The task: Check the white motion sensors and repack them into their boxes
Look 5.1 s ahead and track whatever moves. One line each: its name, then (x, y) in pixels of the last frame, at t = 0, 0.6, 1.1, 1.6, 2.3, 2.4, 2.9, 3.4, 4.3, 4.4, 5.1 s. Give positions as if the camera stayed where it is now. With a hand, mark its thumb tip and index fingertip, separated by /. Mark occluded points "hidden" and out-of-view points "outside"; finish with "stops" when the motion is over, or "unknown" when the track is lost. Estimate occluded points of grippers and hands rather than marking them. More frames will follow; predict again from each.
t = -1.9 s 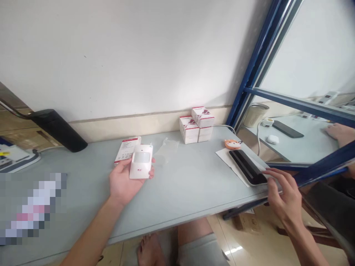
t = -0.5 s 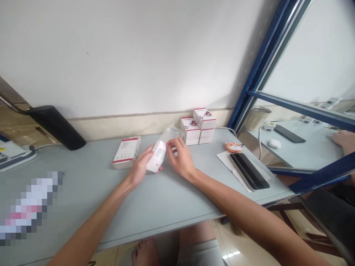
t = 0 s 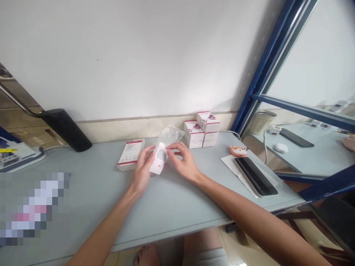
white motion sensor: (159, 159) (161, 152) (160, 151) (163, 152) (162, 152) (162, 152) (161, 152) (158, 141) (166, 141) (167, 145) (165, 153)
clear plastic bag: (169, 140) (163, 143) (161, 148) (162, 150) (162, 150) (162, 150) (162, 150) (155, 139) (162, 141) (165, 145) (164, 153)
black smartphone: (256, 176) (256, 176) (256, 176) (265, 177) (255, 174) (254, 172) (250, 168) (255, 176) stops
left hand: (156, 152)/(154, 145) (158, 155)/(154, 144) (165, 160)/(158, 146) (166, 163)/(160, 152) (166, 162)/(161, 152) (166, 162)/(161, 152) (168, 162)/(160, 151) (156, 136)/(160, 137) (162, 150)/(145, 133) (165, 155)/(156, 135) (168, 153)/(167, 148)
right hand: (169, 151)/(168, 151) (165, 155)/(168, 146) (166, 164)/(167, 158) (279, 188)/(281, 184) (256, 183)/(266, 169) (251, 179)/(261, 164) (246, 174)/(257, 157) (165, 142)/(166, 142) (172, 143)/(175, 140) (173, 144)/(176, 142) (174, 146)/(175, 148)

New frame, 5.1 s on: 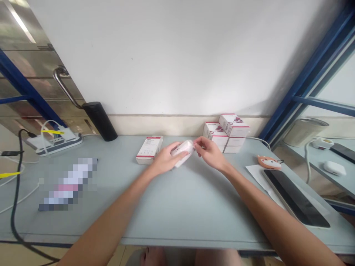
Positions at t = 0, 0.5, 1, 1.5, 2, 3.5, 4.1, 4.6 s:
white motion sensor: (183, 152) (185, 141) (180, 141) (184, 141) (199, 127) (191, 132) (186, 140) hidden
clear plastic bag: (183, 151) (180, 141) (178, 141) (184, 141) (199, 126) (191, 128) (185, 133) hidden
red and white detector box: (150, 149) (150, 149) (150, 149) (150, 149) (169, 149) (183, 157) (184, 160) (182, 152)
left hand: (187, 152)/(186, 147) (171, 140)/(184, 138) (178, 138)/(180, 143) (190, 136)/(185, 140) (177, 147)/(170, 127) (189, 156)/(172, 137) stops
right hand: (193, 145)/(194, 148) (194, 142)/(196, 145) (193, 143)/(194, 147) (183, 158)/(184, 133) (193, 144)/(202, 124) (193, 150)/(194, 135) (192, 147)/(187, 137) (185, 150)/(189, 136)

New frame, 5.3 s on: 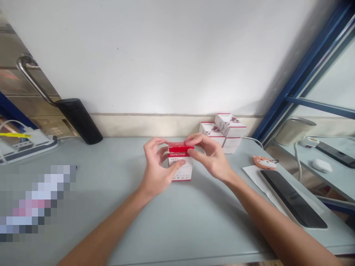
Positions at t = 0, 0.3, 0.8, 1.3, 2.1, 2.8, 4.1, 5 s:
red and white detector box: (180, 162) (179, 162) (148, 139) (157, 144) (150, 140) stops
red and white detector box: (230, 125) (230, 125) (230, 125) (226, 122) (189, 130) (187, 154) (180, 150) (180, 149)
small white mounting bracket: hidden hidden hidden hidden hidden hidden (180, 155) (223, 126)
left hand: (184, 162)/(167, 142) (177, 157)/(179, 148) (159, 143)/(164, 144) (155, 150)/(160, 138) (181, 137)/(176, 127) (184, 166)/(182, 145) (182, 157)/(179, 157) (183, 159)/(177, 155)
right hand: (187, 150)/(188, 149) (185, 156)/(184, 157) (214, 131)/(211, 125) (223, 129)/(232, 120) (206, 134)/(198, 132) (207, 134)/(200, 150) (187, 155)/(184, 152) (214, 127)/(211, 124)

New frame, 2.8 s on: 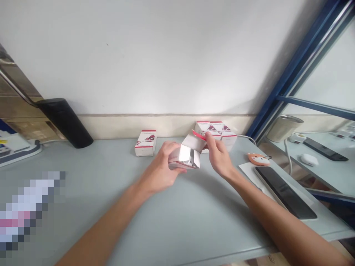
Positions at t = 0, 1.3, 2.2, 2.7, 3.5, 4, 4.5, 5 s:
red and white detector box: (186, 155) (180, 152) (178, 150) (177, 147) (175, 147) (179, 149) (181, 151) (177, 149)
white motion sensor: hidden hidden hidden (174, 150) (174, 149) (177, 151) (178, 152) (219, 120)
clear plastic bag: hidden hidden hidden (176, 149) (175, 148) (180, 150) (181, 151) (218, 121)
small white mounting bracket: hidden (178, 156) (220, 126) (217, 128) stops
left hand: (183, 168)/(180, 146) (181, 158)/(177, 159) (181, 160)/(175, 156) (180, 159)/(175, 146) (178, 157)/(173, 143) (180, 158)/(174, 163) (182, 161)/(179, 159) (182, 154)/(170, 126)
right hand: (205, 135)/(199, 151) (185, 157)/(183, 154) (212, 127)/(208, 124) (191, 155)/(184, 157) (210, 121)/(207, 121) (185, 150)/(183, 150) (182, 150)/(183, 153) (239, 113)/(234, 117)

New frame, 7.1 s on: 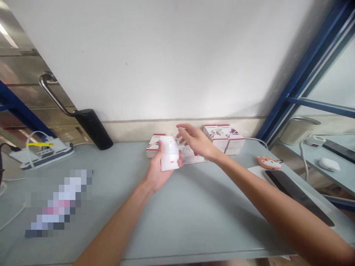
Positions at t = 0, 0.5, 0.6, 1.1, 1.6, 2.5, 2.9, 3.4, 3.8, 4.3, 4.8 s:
white motion sensor: (169, 153) (192, 167) (195, 172) (190, 174) (192, 178) (190, 173) (182, 171) (183, 159) (224, 123) (229, 127) (209, 150)
clear plastic bag: (180, 144) (184, 143) (184, 143) (184, 143) (184, 143) (184, 143) (184, 143) (184, 143) (184, 143) (185, 137) (180, 135)
left hand: (167, 141)/(177, 143) (190, 158)/(197, 158) (190, 159)/(200, 161) (186, 159)/(202, 173) (188, 161)/(205, 175) (184, 159)/(200, 168) (177, 156)/(193, 164) (178, 149)/(185, 151) (181, 137)/(180, 136) (184, 133)/(182, 135) (168, 136)/(172, 137)
right hand: (178, 130)/(173, 130) (197, 141)/(200, 149) (204, 136)/(207, 141) (229, 119)/(233, 126) (230, 119)/(230, 125) (208, 136)/(213, 145) (192, 151)/(199, 160) (189, 156)/(185, 146) (217, 126)/(228, 119) (229, 122)/(238, 108) (203, 140)/(202, 141)

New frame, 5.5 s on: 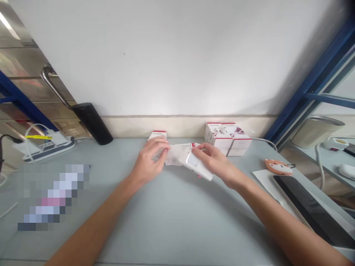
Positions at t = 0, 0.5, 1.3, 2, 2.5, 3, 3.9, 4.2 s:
white motion sensor: (197, 163) (191, 168) (187, 160) (182, 169) (185, 164) (190, 158) stops
clear plastic bag: (175, 153) (175, 155) (194, 138) (186, 139) (181, 137) (173, 140) (192, 147) (192, 147)
left hand: (166, 151)/(171, 152) (163, 150)/(169, 153) (176, 147)/(175, 151) (176, 149)/(179, 147) (172, 146)/(169, 148) (179, 156)/(177, 153) (193, 168)/(181, 146) (189, 162)/(180, 147)
right hand: (190, 148)/(194, 155) (186, 155)/(187, 150) (190, 152)/(194, 153) (186, 157)/(188, 159) (188, 153)/(193, 156) (193, 149)/(194, 145) (197, 160)/(191, 160) (201, 158)/(196, 164)

